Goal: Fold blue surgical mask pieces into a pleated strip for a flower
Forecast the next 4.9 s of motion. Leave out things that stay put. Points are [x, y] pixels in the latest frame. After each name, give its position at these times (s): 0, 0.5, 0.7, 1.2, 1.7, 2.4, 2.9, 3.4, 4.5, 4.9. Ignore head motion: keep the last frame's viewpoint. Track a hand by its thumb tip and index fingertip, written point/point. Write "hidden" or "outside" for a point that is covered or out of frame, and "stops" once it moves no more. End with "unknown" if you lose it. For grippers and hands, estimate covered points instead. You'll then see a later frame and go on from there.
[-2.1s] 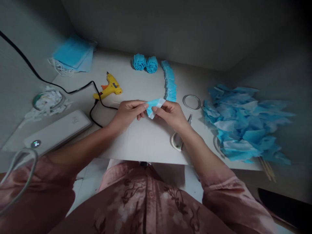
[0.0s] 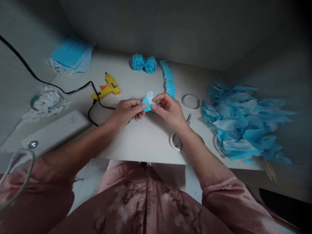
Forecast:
folded blue mask piece: [148, 102] [149, 103] [149, 103] [148, 105] [150, 115] [149, 110] stops
left hand: [149, 106]/[143, 112] [149, 108]/[146, 113] [149, 108]/[145, 113] [147, 110]/[144, 114] [149, 116]/[145, 119] [149, 112]/[146, 113] [150, 112]/[145, 114] [149, 112]/[145, 115] [150, 113]/[146, 114] [153, 112]/[146, 114]
right hand: [150, 106]/[152, 102] [149, 107]/[147, 95] [150, 107]/[147, 96] [148, 108]/[145, 100] [149, 109]/[149, 108] [154, 108]/[145, 105] [152, 108]/[149, 108] [150, 108]/[148, 97] [154, 108]/[147, 109] [154, 107]/[146, 108]

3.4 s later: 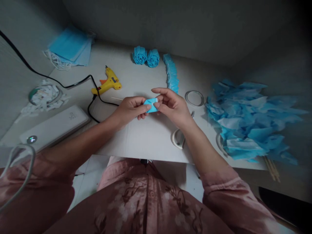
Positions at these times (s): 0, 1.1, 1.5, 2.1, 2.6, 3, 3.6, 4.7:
folded blue mask piece: [152, 105] [152, 108] [152, 107] [151, 107] [151, 104] [151, 102] [150, 104] [164, 111]
left hand: [152, 108]/[147, 111] [152, 109]/[147, 111] [155, 108]/[148, 110] [152, 107]/[146, 109] [149, 105]/[147, 108] [148, 99]/[146, 109] [148, 107]/[146, 107] [164, 114]/[158, 117]
right hand: [153, 104]/[150, 92] [156, 104]/[149, 105] [157, 103]/[148, 104] [157, 102]/[149, 97] [154, 98]/[156, 107] [155, 101]/[158, 105] [156, 99]/[158, 104] [187, 119]/[186, 118]

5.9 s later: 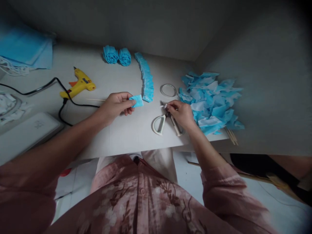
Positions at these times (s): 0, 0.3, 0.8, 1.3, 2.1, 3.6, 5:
folded blue mask piece: [137, 101] [137, 101] [139, 104] [141, 109] [140, 109] [141, 97] [143, 100]
small white tape strip: [166, 106] [167, 106] [169, 97] [147, 105] hidden [145, 98] [142, 103]
left hand: [136, 103]/[133, 106] [136, 104]/[133, 106] [138, 105]/[134, 107] [142, 111]/[139, 112] [141, 110]/[139, 111] [142, 106]/[137, 106] [139, 99]/[135, 105]
right hand: [168, 106]/[166, 107] [169, 105]/[167, 107] [170, 100]/[167, 100] [151, 105]/[144, 103] [148, 111]/[141, 110] [138, 101]/[137, 86] [145, 99]/[144, 88]

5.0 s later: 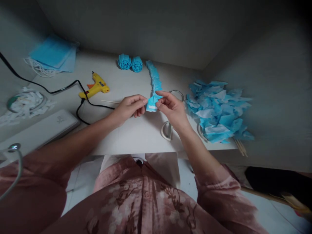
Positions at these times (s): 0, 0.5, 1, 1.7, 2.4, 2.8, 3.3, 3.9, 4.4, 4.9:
folded blue mask piece: [153, 104] [149, 105] [149, 106] [149, 106] [150, 107] [150, 107] [150, 107] [152, 111] stops
small white tape strip: [152, 107] [149, 108] [150, 109] [150, 109] [150, 110] [150, 110] [150, 110] [151, 115] stops
small white tape strip: hidden [169, 111] [169, 111] hidden hidden hidden [172, 111] [163, 108] [157, 109] [153, 110]
left hand: [149, 103]/[145, 108] [147, 106]/[144, 110] [148, 107]/[144, 110] [148, 107]/[144, 110] [148, 108]/[144, 111] [148, 108]/[144, 111] [148, 108]/[144, 111] [151, 111]/[148, 115] stops
right hand: [155, 103]/[154, 93] [177, 99]/[173, 92] [172, 110]/[169, 111] [173, 110]/[172, 111] [175, 111]/[172, 112] [172, 111]/[169, 112] [174, 110]/[172, 112] [166, 110]/[162, 110] [161, 111]/[157, 111] [158, 112]/[153, 112]

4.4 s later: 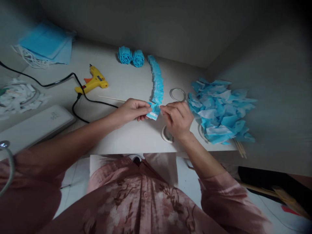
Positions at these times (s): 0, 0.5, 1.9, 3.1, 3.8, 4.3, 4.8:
folded blue mask piece: [154, 111] [152, 111] [150, 99] stops
small white tape strip: [153, 114] [152, 113] [151, 103] [148, 99] stops
small white tape strip: [159, 108] [155, 108] [152, 98] stops
left hand: [154, 111]/[150, 116] [152, 110]/[148, 115] [150, 104]/[143, 106] [147, 99]/[141, 103] stops
right hand: [163, 110]/[159, 110] [160, 111]/[154, 110] [154, 94]/[149, 87] [163, 88]/[159, 81] [157, 94]/[155, 84] [155, 95]/[153, 85] [157, 93]/[152, 87]

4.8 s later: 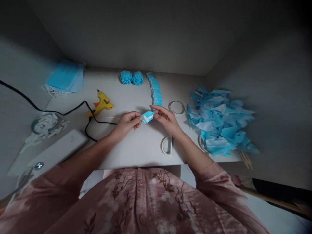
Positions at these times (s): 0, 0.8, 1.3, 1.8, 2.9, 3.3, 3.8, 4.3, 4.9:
folded blue mask piece: [148, 117] [149, 122] [149, 126] [147, 118] [147, 121] [147, 119] [144, 118] [146, 112] [145, 112]
small white tape strip: [146, 119] [147, 122] [146, 121] [145, 119] [145, 123] [145, 121] [142, 117] [144, 110] hidden
left hand: [145, 118]/[141, 121] [146, 122]/[144, 124] [148, 124]/[144, 125] [143, 117]/[141, 118] [144, 121]/[142, 122] [143, 115]/[143, 114] [140, 117]/[139, 108] [142, 118]/[143, 120] [141, 117]/[143, 117]
right hand: [153, 115]/[150, 107] [151, 116]/[148, 109] [149, 121]/[145, 112] [147, 122]/[152, 125] [152, 115]/[149, 115] [151, 116]/[149, 112] [148, 121]/[145, 114] [151, 115]/[148, 108] [146, 115]/[142, 105]

